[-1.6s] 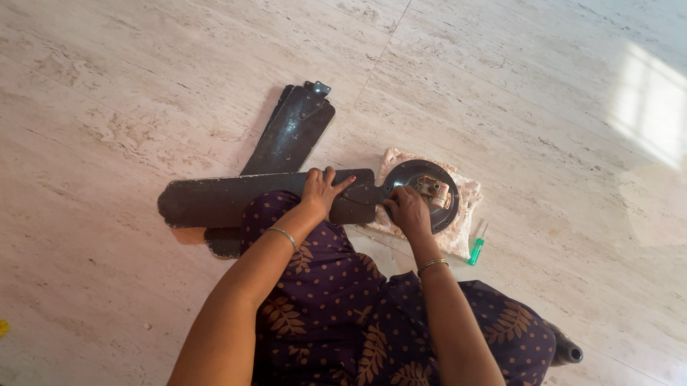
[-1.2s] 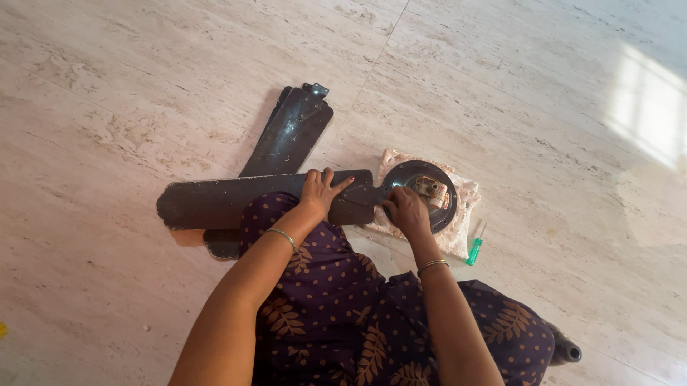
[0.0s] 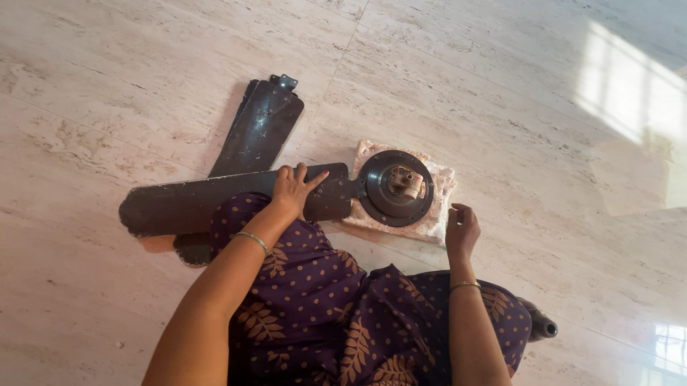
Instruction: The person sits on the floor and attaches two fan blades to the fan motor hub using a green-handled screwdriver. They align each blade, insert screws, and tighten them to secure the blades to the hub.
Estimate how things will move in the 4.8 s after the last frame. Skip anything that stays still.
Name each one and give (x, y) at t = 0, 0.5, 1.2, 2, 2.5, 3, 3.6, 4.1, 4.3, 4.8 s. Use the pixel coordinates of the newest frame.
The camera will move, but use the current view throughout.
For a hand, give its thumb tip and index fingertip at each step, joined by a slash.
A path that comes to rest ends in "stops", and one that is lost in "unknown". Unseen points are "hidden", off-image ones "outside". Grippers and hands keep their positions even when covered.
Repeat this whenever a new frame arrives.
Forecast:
right hand: (452, 210)/(455, 207) (445, 207)/(446, 202) (409, 192)/(411, 185) (361, 184)/(362, 184) (358, 187)/(365, 188) (357, 184)/(366, 182) (357, 182)/(367, 182) (357, 187)/(367, 181) (408, 211)/(409, 206) (451, 239)/(451, 228)

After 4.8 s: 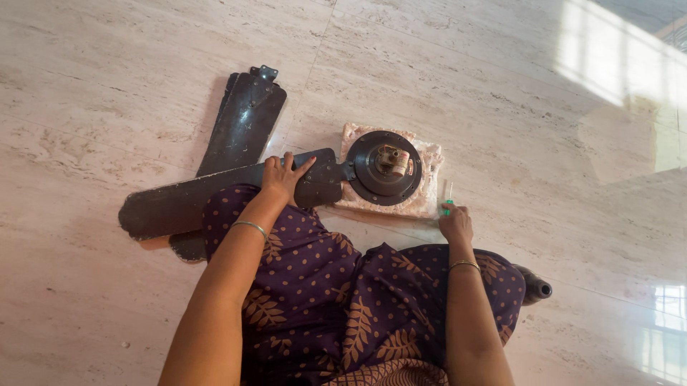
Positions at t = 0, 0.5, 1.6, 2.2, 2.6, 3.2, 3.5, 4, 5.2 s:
green-handled screwdriver: (448, 205) (439, 214) (360, 170) (352, 170) (348, 167) (349, 165) (346, 165) (346, 167) (357, 154)
right hand: (444, 215)/(444, 204) (441, 210)/(449, 206) (367, 172)/(370, 158) (355, 167)/(357, 145) (354, 162)/(350, 137) (358, 156)/(356, 136) (355, 159)/(352, 136) (352, 161)/(353, 145) (369, 154)/(367, 131)

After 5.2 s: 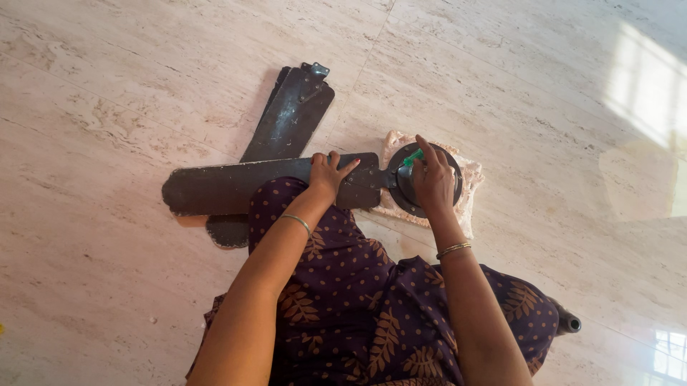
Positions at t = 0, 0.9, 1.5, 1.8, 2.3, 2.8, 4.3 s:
right hand: (417, 161)/(419, 137) (402, 160)/(408, 144) (398, 158)/(401, 133) (399, 157)/(397, 136) (396, 155)/(399, 137) (396, 149)/(397, 129) (402, 152)/(403, 137)

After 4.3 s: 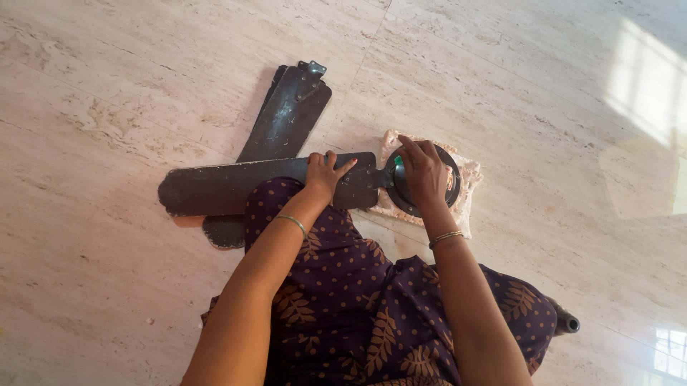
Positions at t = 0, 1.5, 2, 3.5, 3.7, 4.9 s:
green-handled screwdriver: (399, 161) (400, 161) (401, 154) (403, 177) (402, 177) (393, 180)
right hand: (402, 151)/(402, 137) (400, 160)/(404, 149) (391, 158)/(407, 147) (401, 179)/(407, 171) (399, 179)/(409, 173) (402, 174)/(406, 167)

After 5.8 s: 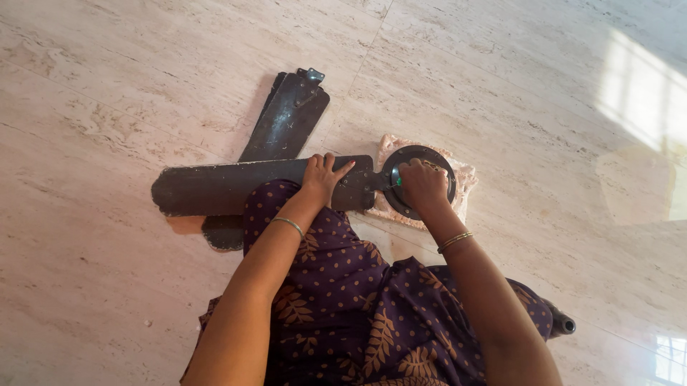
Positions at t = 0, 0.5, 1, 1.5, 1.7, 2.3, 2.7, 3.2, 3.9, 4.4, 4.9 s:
green-handled screwdriver: (398, 182) (390, 184) hidden hidden hidden hidden hidden (405, 201) (408, 247) (400, 234) (392, 222)
left hand: (326, 211)/(353, 161) (327, 214)/(352, 161) (325, 211)/(352, 162) (324, 210)/(352, 161) (325, 210)/(352, 161) (325, 209)/(352, 160) (325, 211)/(353, 160) (333, 210)/(350, 158) (327, 213)/(347, 156) (413, 255)/(433, 225) (455, 296)/(474, 258)
right hand: (409, 180)/(407, 177) (401, 178)/(402, 174) (399, 181)/(400, 182) (397, 186)/(402, 189) (398, 183)/(405, 185) (401, 182)/(404, 186) (393, 181)/(396, 179) (400, 207)/(408, 200) (406, 249)/(407, 240) (394, 241)/(392, 233) (396, 222)/(397, 219)

